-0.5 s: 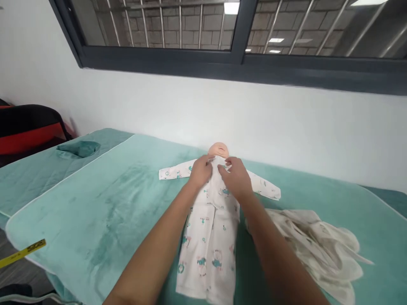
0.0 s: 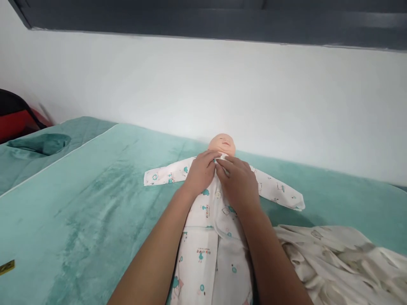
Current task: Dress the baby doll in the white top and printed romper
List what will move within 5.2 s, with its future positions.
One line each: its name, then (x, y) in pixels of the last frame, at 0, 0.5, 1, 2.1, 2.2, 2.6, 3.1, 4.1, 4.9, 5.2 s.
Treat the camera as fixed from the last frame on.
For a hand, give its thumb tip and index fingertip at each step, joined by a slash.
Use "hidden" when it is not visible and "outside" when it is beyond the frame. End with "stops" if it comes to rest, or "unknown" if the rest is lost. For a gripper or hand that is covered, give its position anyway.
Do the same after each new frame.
left hand: (211, 163)/(224, 157) (212, 162)/(226, 157) (211, 162)/(225, 156) (210, 172)/(223, 172) (210, 172)/(223, 172) (209, 172)/(224, 170) (213, 172)/(221, 170) (226, 198)/(221, 194) (222, 191)/(223, 193) (222, 191)/(225, 192)
right hand: (221, 167)/(216, 165) (220, 167)/(217, 159) (225, 167)/(223, 158) (227, 178)/(236, 187) (227, 177)/(234, 186) (225, 175)/(226, 180) (226, 172)/(225, 177) (230, 175)/(237, 181) (224, 197)/(230, 205) (226, 198)/(232, 204)

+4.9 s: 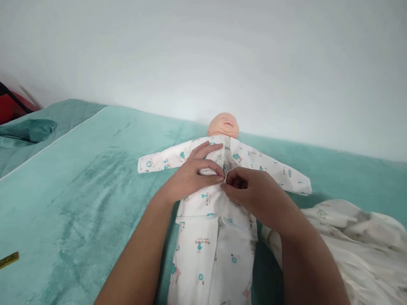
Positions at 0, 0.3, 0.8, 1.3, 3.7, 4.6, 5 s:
printed white baby top: (219, 186) (219, 187) (218, 186) (218, 186) (249, 176) (266, 187) (260, 169)
left hand: (223, 179)/(224, 181) (223, 179)/(226, 180) (226, 193)/(225, 184) (219, 186)/(222, 184) (153, 167)/(164, 155) (184, 152)/(191, 142) (177, 149)/(184, 143)
right hand: (225, 185)/(232, 194) (227, 187)/(234, 193) (226, 179)/(232, 189) (224, 180)/(232, 190) (291, 190)/(285, 187) (285, 184)/(288, 183) (189, 151)/(190, 154)

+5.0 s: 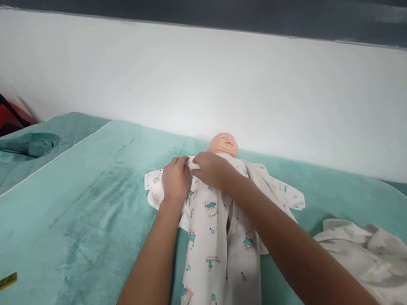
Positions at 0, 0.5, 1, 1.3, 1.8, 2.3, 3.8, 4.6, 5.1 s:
baby doll: (221, 185) (222, 182) (243, 177) (230, 182) (227, 180) (232, 181) (192, 176) (211, 182) (211, 182)
printed white baby top: (261, 186) (187, 201) (202, 200) (194, 205) (187, 205) (283, 205) (258, 205) (270, 210) (270, 210)
printed white baby pants: (221, 241) (221, 241) (221, 241) (221, 241) (221, 241) (221, 241) (221, 241) (228, 256) (223, 261)
left hand: (184, 166)/(190, 160) (180, 165)/(184, 161) (175, 172)/(183, 163) (180, 172)/(189, 158) (173, 174)/(178, 166) (192, 175)/(205, 158) (233, 166)/(236, 158) (210, 174)/(206, 164) (210, 184)/(200, 183)
right hand: (197, 169)/(197, 171) (187, 169)/(187, 169) (215, 156)/(218, 159) (197, 164)/(193, 164) (252, 174)/(245, 166) (265, 176)/(259, 166) (284, 180)/(280, 169) (236, 176)/(237, 168) (226, 188)/(239, 186)

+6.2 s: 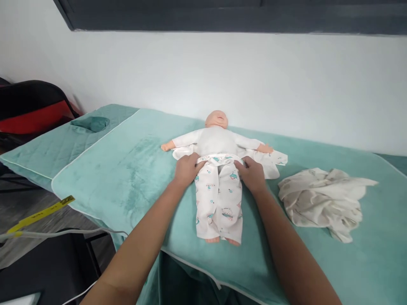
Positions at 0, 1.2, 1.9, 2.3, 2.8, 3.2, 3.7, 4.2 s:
printed white baby pants: (219, 199) (217, 205) (218, 209) (222, 213) (222, 211) (221, 199) (225, 222) (215, 235)
left hand: (205, 161)/(198, 162) (207, 191)/(199, 183) (203, 209)/(197, 203) (198, 201)/(197, 197) (214, 245)/(209, 205) (214, 224)/(209, 192) (210, 245)/(219, 213) (172, 276)/(185, 244)
right hand: (235, 162)/(242, 169) (232, 194)/(236, 190) (230, 214)/(235, 209) (241, 213)/(242, 210) (223, 248)/(238, 212) (224, 223)/(234, 207) (240, 243)/(231, 226) (274, 283)/(255, 239)

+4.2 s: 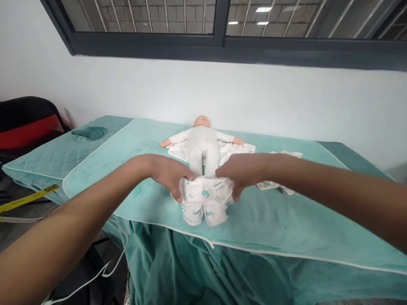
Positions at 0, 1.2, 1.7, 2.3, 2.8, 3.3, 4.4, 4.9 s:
baby doll: (203, 143) (203, 143) (203, 143) (203, 143) (203, 142) (204, 140) (157, 129) (159, 133)
printed white baby top: (232, 150) (232, 150) (232, 150) (232, 150) (232, 150) (232, 150) (232, 150) (208, 152)
printed white baby pants: (205, 197) (221, 158) (206, 142) (180, 163) (183, 193) (183, 193) (183, 193) (183, 184)
left hand: (181, 199)/(186, 190) (187, 117)/(184, 122) (206, 97)/(192, 78) (178, 149)/(177, 143) (193, 157)/(193, 153) (201, 143)/(204, 146) (143, 134)/(144, 138) (174, 166)/(182, 163)
right hand: (236, 200)/(227, 184) (241, 65)/(244, 100) (214, 93)/(214, 100) (202, 162)/(202, 162) (208, 132)/(214, 128) (203, 125)/(203, 131) (190, 124)/(192, 131) (209, 144)/(209, 146)

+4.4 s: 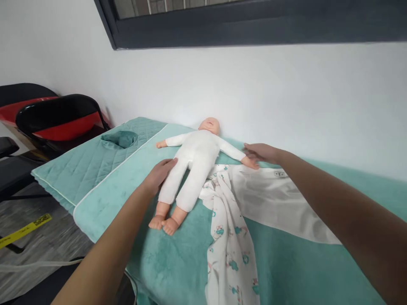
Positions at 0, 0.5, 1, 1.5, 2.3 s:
printed white baby top: (273, 199) (276, 204) (405, 296) outside hidden
printed white baby pants: (230, 241) (232, 263) outside (360, 301) hidden
left hand: (179, 160)/(177, 161) (224, 236)/(237, 228) (335, 267)/(352, 244) outside/(391, 231) unknown
right hand: (244, 145)/(243, 154) (285, 195)/(283, 194) outside outside unknown

